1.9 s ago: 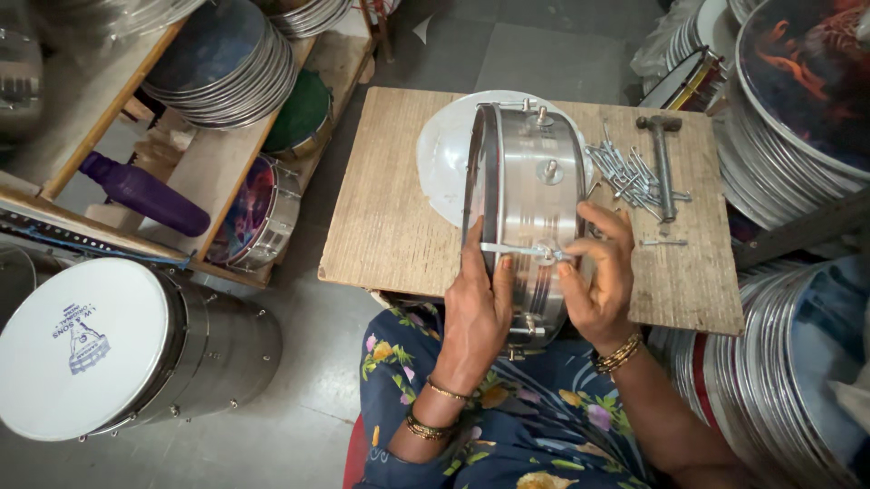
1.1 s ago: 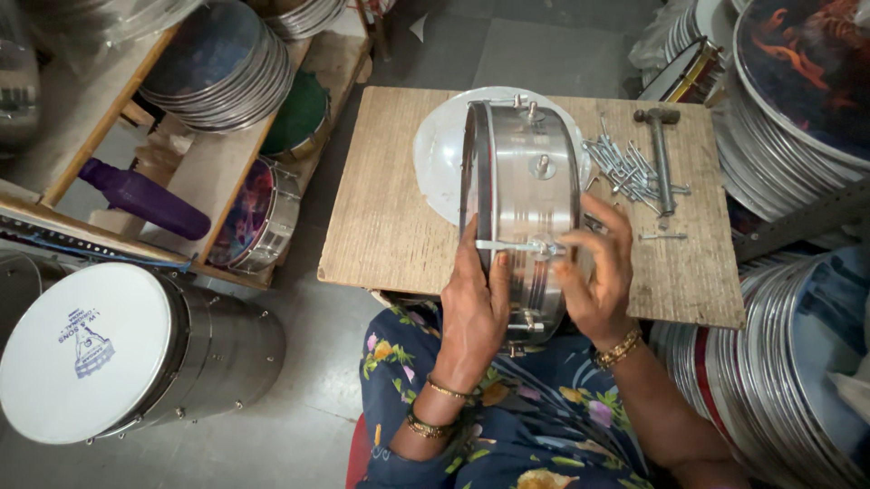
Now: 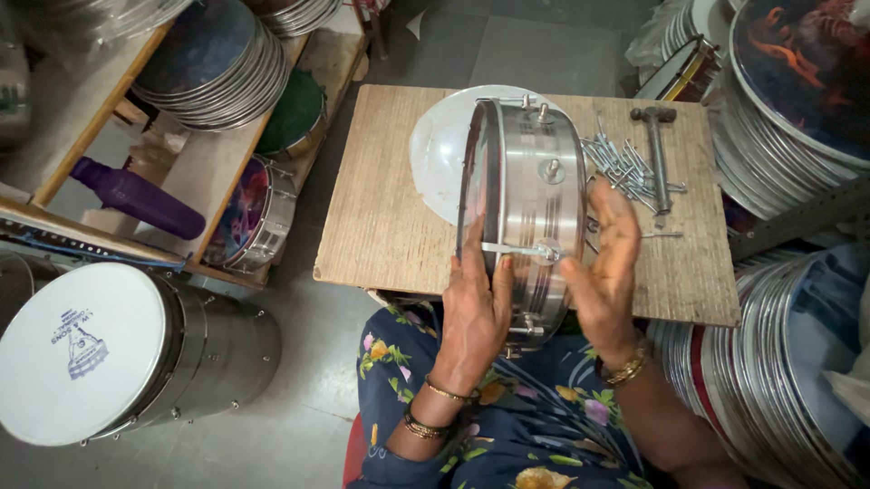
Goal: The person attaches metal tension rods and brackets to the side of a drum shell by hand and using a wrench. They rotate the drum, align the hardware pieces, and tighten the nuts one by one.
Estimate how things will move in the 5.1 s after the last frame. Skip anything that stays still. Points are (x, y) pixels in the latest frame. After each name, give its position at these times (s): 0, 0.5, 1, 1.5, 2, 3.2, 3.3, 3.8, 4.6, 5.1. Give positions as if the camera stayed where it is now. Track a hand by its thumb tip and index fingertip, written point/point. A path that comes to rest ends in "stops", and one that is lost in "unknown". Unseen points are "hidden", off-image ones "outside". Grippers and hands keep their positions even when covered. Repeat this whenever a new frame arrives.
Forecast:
steel drum shell: (523, 221) (523, 225) (522, 223) (521, 225) (521, 225) (522, 225) (521, 226) (517, 226) (518, 225) (520, 239)
hooked metal tension rod: (517, 250) (517, 253) (515, 251) (513, 253) (514, 253) (512, 253) (512, 252) (508, 250) (508, 252) (504, 267)
small metal nut: (555, 254) (553, 255) (550, 253) (552, 255) (548, 255) (546, 253) (545, 253) (542, 250) (541, 254) (533, 269)
left hand: (506, 262)/(477, 214) (506, 267)/(477, 218) (504, 265)/(475, 219) (501, 265)/(472, 220) (502, 264)/(474, 221) (501, 263)/(474, 218) (500, 265)/(473, 220) (497, 262)/(468, 219) (496, 266)/(469, 220) (472, 252)/(446, 214)
right hand: (567, 254)/(612, 191) (563, 242)/(614, 182) (562, 252)/(561, 240) (557, 267)/(564, 248) (551, 259)/(557, 246) (547, 256)/(556, 245) (548, 255)/(556, 244) (543, 256)/(552, 243) (541, 254)/(551, 246) (535, 270)/(541, 265)

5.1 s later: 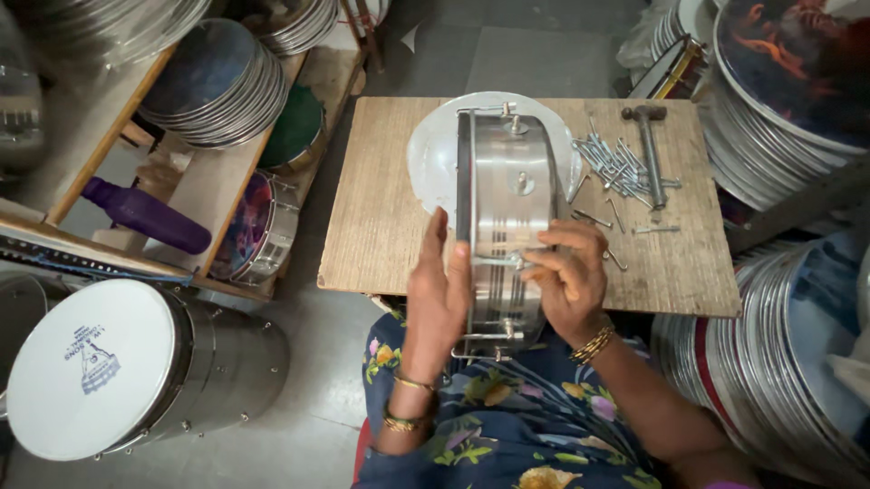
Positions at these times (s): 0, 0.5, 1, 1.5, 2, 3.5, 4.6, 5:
steel drum shell: (508, 231) (501, 244) (483, 256) (464, 272) (493, 261) (502, 210) (487, 220) (487, 221)
hooked metal tension rod: (495, 259) (484, 309) (456, 347) (432, 376) (460, 384) (489, 291) (487, 275) (490, 275)
hooked metal tension rod: hidden hidden (546, 205) (546, 205) hidden hidden (487, 182) (483, 185)
left hand: (461, 244)/(435, 209) (469, 223)/(448, 189) (430, 263)/(420, 229) (404, 300)/(392, 269) (437, 317)/(422, 282) (465, 216)/(449, 185) (459, 228)/(437, 192) (464, 227)/(437, 192)
right hand: (525, 262)/(530, 256) (535, 309)/(536, 285) (531, 282)/(518, 283) (510, 256)/(494, 254) (530, 232)/(516, 225) (554, 231)/(553, 228) (472, 165)/(472, 149) (460, 174)/(451, 171)

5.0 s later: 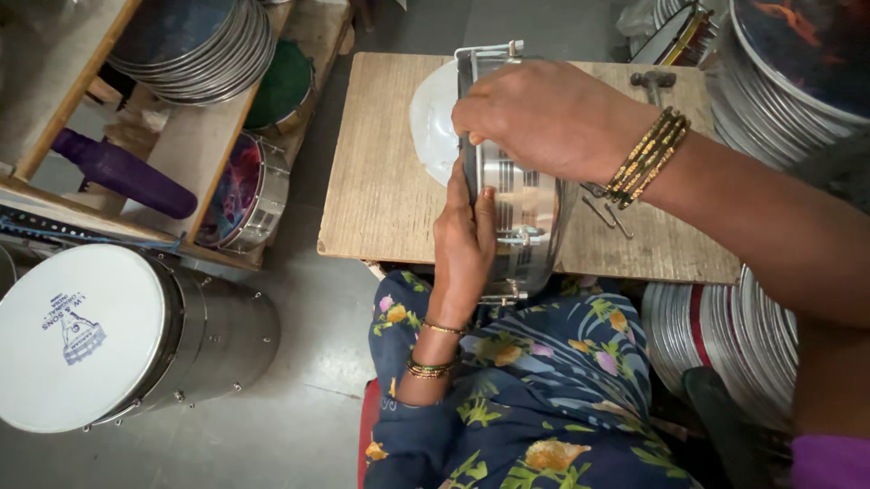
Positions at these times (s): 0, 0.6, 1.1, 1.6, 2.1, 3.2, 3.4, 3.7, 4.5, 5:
steel drum shell: (510, 183) (515, 182) (514, 175) (506, 165) (524, 158) (505, 169) (510, 173) (523, 165) stops
hooked metal tension rod: (511, 239) (514, 241) (514, 240) (506, 241) (515, 244) (497, 267) (502, 268) (511, 253) (515, 257) (523, 254)
hooked metal tension rod: (512, 143) (504, 148) (499, 152) (486, 164) (475, 182) (442, 216) (456, 213) (482, 196) (500, 187) (512, 179)
small metal nut: hidden hidden hidden hidden hidden hidden hidden hidden (620, 180) (568, 169)
left hand: (486, 190)/(459, 153) (489, 192)/(459, 156) (489, 193)/(449, 142) (476, 198)/(440, 160) (481, 201)/(452, 150) (465, 221)/(424, 184) (469, 225)/(433, 184) (479, 214)/(445, 165) (486, 217)/(454, 169) (496, 208)/(461, 159)
right hand: (490, 131)/(481, 127) (463, 157)/(467, 147) (482, 152)/(469, 141) (659, 133)/(655, 123) (646, 209)/(650, 201) (635, 192)/(635, 184) (671, 188)/(668, 183) (667, 196)/(666, 194) (632, 184)/(623, 168) (569, 172)/(568, 157)

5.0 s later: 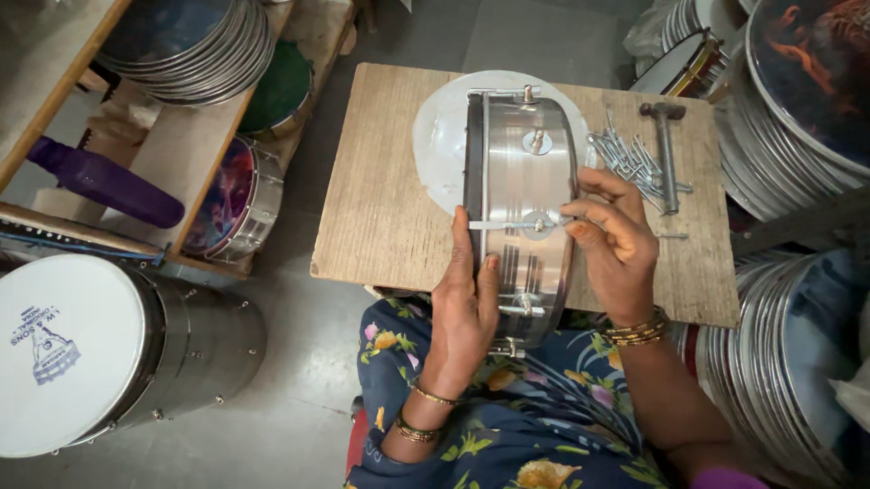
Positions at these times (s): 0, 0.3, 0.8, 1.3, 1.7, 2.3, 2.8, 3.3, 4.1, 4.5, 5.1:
small metal nut: (564, 220) (559, 223) (554, 223) (552, 223) (552, 222) (549, 222) (549, 225) (549, 224) (547, 229) stops
right hand: (566, 224)/(564, 208) (557, 226)/(558, 210) (555, 224)/(554, 212) (555, 222)/(557, 214) (544, 229)/(555, 209) (552, 227)/(555, 213) (548, 233)/(554, 214) (555, 228)/(555, 214) (553, 230)/(556, 220) (555, 215)/(572, 174) (549, 225)/(598, 147)

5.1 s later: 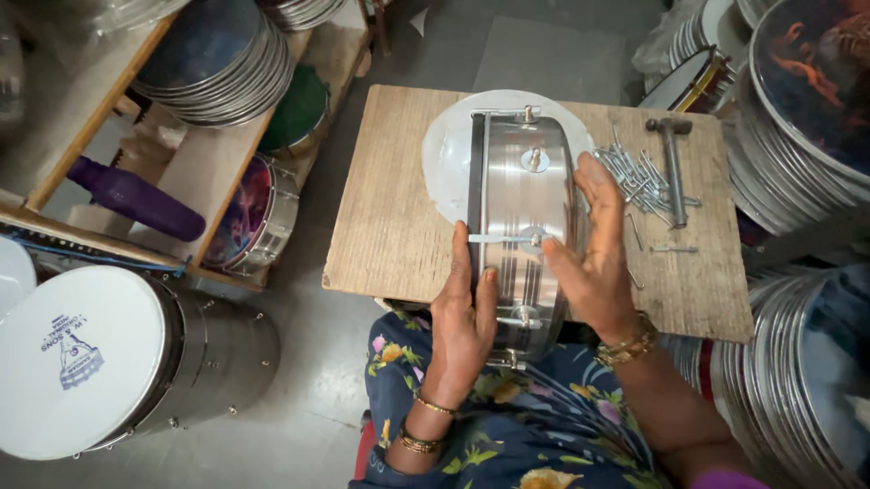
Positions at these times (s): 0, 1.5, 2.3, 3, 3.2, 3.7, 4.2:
steel drum shell: (525, 236) (522, 234) (523, 236) (520, 265) (507, 276) (510, 265) (516, 256)
hooked metal tension rod: (513, 322) (514, 320) (513, 316) (498, 356) (481, 386) (478, 341) (489, 337)
hooked metal tension rod: (506, 239) (505, 236) (508, 232) (508, 277) (498, 324) (490, 168) (492, 162)
small metal nut: (542, 242) (541, 238) (542, 233) (540, 278) hidden hidden hidden
left hand: (488, 273)/(454, 223) (488, 272)/(454, 223) (489, 266)/(456, 213) (470, 231)/(443, 189) (477, 258)/(445, 217) (463, 267)/(451, 230) (470, 260)/(457, 231)
right hand: (548, 235)/(593, 160) (547, 243)/(549, 230) (546, 238)/(550, 224) (546, 282)/(546, 274) (528, 326)/(529, 313) (681, 245)/(677, 242) (662, 265)/(662, 258)

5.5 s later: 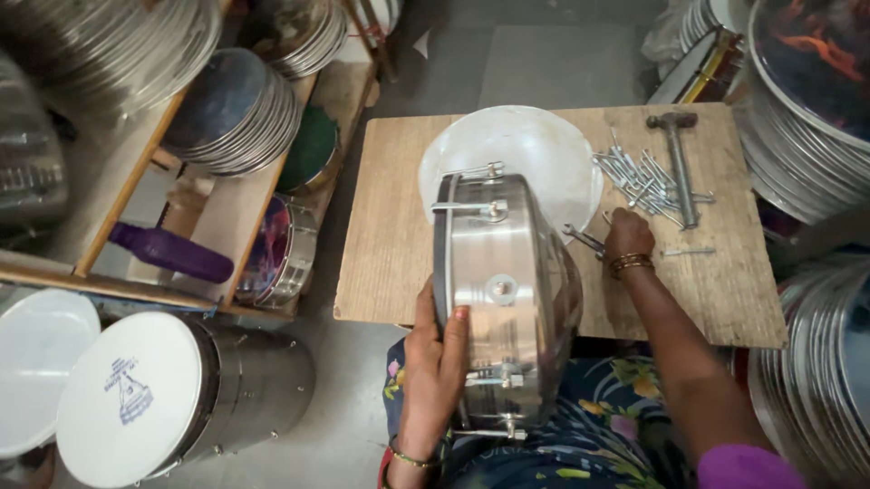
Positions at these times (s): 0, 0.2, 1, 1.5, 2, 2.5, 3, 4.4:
steel drum shell: (506, 299) (499, 299) (488, 305) (490, 300) (490, 295) (491, 286) (488, 282) (503, 285)
hooked metal tension rod: (468, 206) (465, 205) (470, 212) (476, 208) (461, 208) (458, 208) (447, 205) (460, 200)
hooked metal tension rod: (606, 219) (612, 194) (459, 280) (449, 293) (459, 294) (461, 291) (451, 286) (465, 278)
left hand: (458, 310)/(441, 274) (461, 304)/(437, 262) (471, 318)/(445, 271) (476, 313)/(454, 285) (462, 316)/(420, 267) (450, 311)/(411, 264) (441, 306)/(407, 260) (454, 301)/(417, 254)
right hand: (615, 222)/(616, 218) (607, 214)/(611, 189) (488, 301)/(439, 267) (483, 302)/(433, 278) (498, 296)/(473, 263) (635, 225)/(635, 209) (574, 274)/(579, 252) (635, 218)/(638, 212)

